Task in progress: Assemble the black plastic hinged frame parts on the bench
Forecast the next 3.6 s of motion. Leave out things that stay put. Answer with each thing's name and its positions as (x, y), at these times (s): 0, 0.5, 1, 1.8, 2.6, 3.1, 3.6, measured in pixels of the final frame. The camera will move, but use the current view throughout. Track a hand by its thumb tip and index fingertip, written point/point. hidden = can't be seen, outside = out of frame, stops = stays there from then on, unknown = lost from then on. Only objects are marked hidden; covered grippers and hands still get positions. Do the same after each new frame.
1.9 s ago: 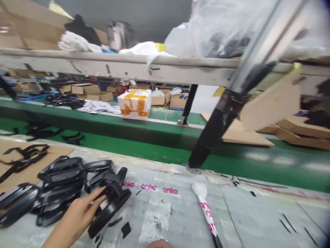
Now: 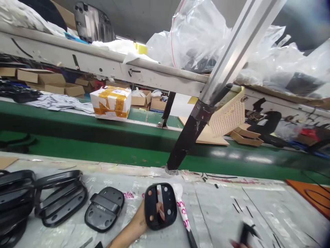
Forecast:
black plastic slotted plate with holes: (160, 205) (160, 209) (157, 212) (163, 217) (164, 237) (166, 233) (159, 221)
black plastic oval frame: hidden (160, 211) (157, 214) (162, 218) (169, 240) (171, 237) (164, 222)
left hand: (161, 200)/(159, 194) (157, 206)/(162, 198) (153, 199)/(163, 206) (161, 207)/(162, 199) (162, 215)/(165, 212) (156, 209)/(161, 206) (154, 209)/(157, 211)

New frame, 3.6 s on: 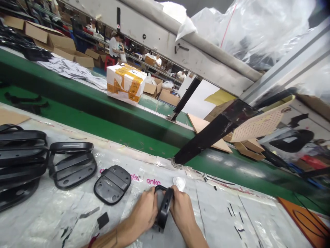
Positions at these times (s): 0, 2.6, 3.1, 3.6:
black plastic oval frame: (166, 208) (168, 211) (173, 214) (173, 212)
right hand: (172, 193)/(169, 196) (165, 191)/(164, 192) (169, 194)/(167, 196) (167, 191)/(166, 193)

